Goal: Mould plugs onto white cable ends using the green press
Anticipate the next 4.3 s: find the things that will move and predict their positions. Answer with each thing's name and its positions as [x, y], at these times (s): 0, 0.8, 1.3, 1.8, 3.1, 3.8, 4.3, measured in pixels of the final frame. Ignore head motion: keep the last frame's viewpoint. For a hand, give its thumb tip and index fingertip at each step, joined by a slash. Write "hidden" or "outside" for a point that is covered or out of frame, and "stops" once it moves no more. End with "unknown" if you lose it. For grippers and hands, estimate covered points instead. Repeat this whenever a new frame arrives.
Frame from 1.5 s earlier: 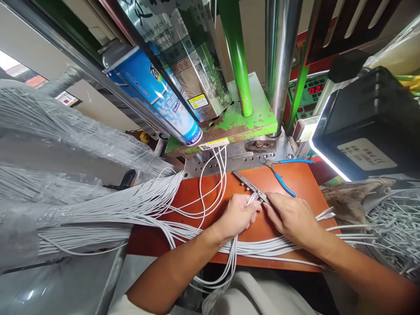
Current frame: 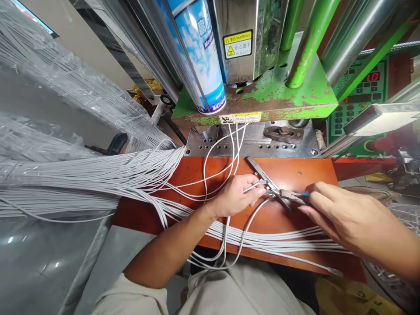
blue-handled cutting pliers: [301, 197] [293, 196] [296, 199] [295, 200] [302, 164] stops
bunch of four white cables: [236, 219] [236, 221] [236, 224] [235, 226] [247, 222] stops
left hand: [268, 190]/[260, 196] [267, 191]/[261, 198] [268, 200]/[272, 206] [268, 202]/[274, 208] [268, 189]/[260, 198] [255, 180]/[252, 187] [260, 181]/[257, 191]
right hand: [304, 211]/[318, 214] [300, 203]/[310, 206] [305, 209]/[314, 207] [303, 210]/[310, 210] [286, 201]/[287, 200] [287, 200]/[285, 196] [282, 202]/[281, 198]

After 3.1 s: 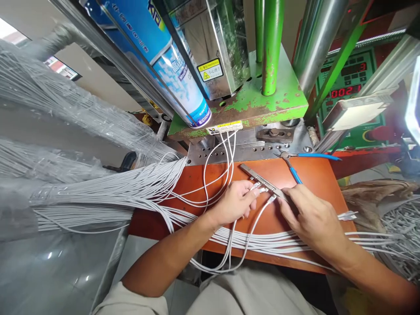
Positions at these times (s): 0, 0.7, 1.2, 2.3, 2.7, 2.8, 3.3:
metal connector holder bar: [264, 183] [264, 180] [262, 183] [257, 189] stops
bunch of four white cables: [243, 223] [240, 223] [241, 223] [235, 219] [236, 216] stops
bunch of four white cables: [224, 166] [224, 166] [224, 166] [224, 166] [224, 155] [227, 154] [226, 151]
left hand: [262, 190]/[256, 199] [249, 183]/[248, 190] [254, 183]/[253, 193] [240, 172]/[233, 178] [238, 148]/[226, 138] [236, 148]/[229, 140] [232, 120]/[236, 133]
right hand: [281, 200]/[282, 199] [282, 199]/[280, 196] [277, 201]/[277, 198] [275, 198]/[271, 185] unknown

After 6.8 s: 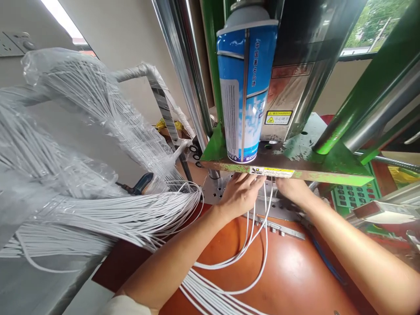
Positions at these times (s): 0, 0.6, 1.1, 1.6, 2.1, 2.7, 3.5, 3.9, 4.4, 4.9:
metal connector holder bar: hidden hidden hidden hidden hidden [280, 241] [274, 239] [286, 214] hidden hidden
bunch of four white cables: [256, 223] [258, 224] [258, 220] [259, 218] [268, 221] [279, 294] [282, 296] [291, 264] [260, 218] [260, 216]
left hand: [259, 189]/[266, 179] [254, 186]/[261, 179] [237, 170]/[241, 175] unknown

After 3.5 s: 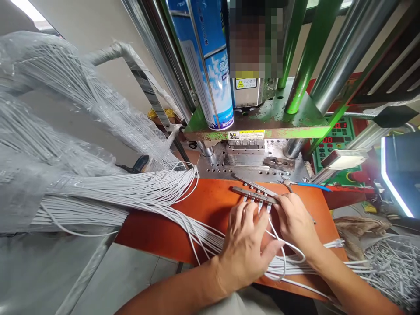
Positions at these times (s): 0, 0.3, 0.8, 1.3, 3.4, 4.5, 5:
metal connector holder bar: [257, 197] [265, 174] hidden hidden hidden hidden hidden
bunch of four white cables: [257, 229] [266, 208] [244, 181] [244, 179] [224, 170] stops
bunch of four white cables: hidden hidden hidden hidden [289, 257] [258, 237] [276, 261]
left hand: [282, 241]/[269, 212] [308, 267]/[282, 232] [257, 160]/[252, 166] [245, 156]/[250, 149] [175, 244]/[188, 226] [195, 194]/[199, 193] [223, 256]/[220, 267]
right hand: [276, 206]/[272, 203] [287, 182]/[283, 179] unknown

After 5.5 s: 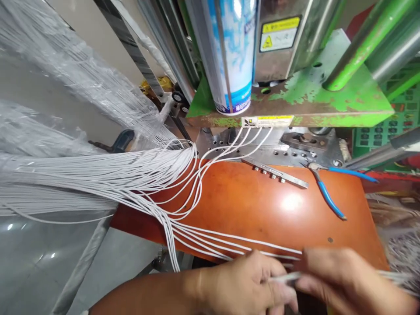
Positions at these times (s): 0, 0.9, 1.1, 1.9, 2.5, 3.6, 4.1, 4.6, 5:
metal connector holder bar: [276, 173] [280, 188] [278, 188] [278, 188] [280, 188] [276, 189] [276, 188] [273, 191] [270, 193]
bunch of four white cables: [279, 280] [254, 229] [257, 230] [253, 229] [252, 227] [251, 228] [251, 226] [251, 230] [249, 233]
left hand: [301, 285]/[290, 306] [288, 209]/[274, 218] [295, 212]/[280, 220] [289, 203]/[277, 210] [265, 182]/[260, 191] [260, 183]/[248, 197] [264, 189]/[248, 202] [261, 192]/[253, 194] [279, 223]/[272, 224]
right hand: [299, 270]/[303, 283] [301, 213]/[294, 210] [297, 212]/[292, 213] [299, 212]/[291, 210] [300, 211]/[293, 208] [299, 215]/[291, 206] [299, 213]/[291, 205] [295, 217]/[287, 207] [293, 219]/[287, 210]

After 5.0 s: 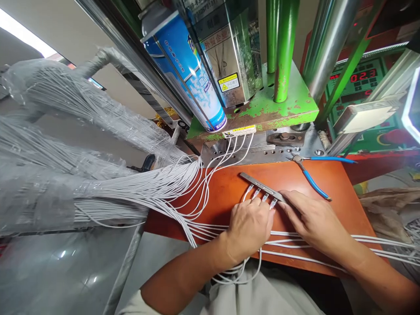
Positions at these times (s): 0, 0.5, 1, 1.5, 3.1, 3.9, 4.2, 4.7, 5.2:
metal connector holder bar: hidden hidden hidden hidden hidden [268, 161] [264, 170] stops
metal connector holder bar: [264, 188] [244, 170] [230, 158] [261, 190] [263, 195] [263, 195] [263, 195] [263, 195] [259, 192]
bunch of four white cables: [226, 157] [226, 157] [220, 159] [215, 162] [223, 157] [229, 249] [232, 250] [178, 214] hidden

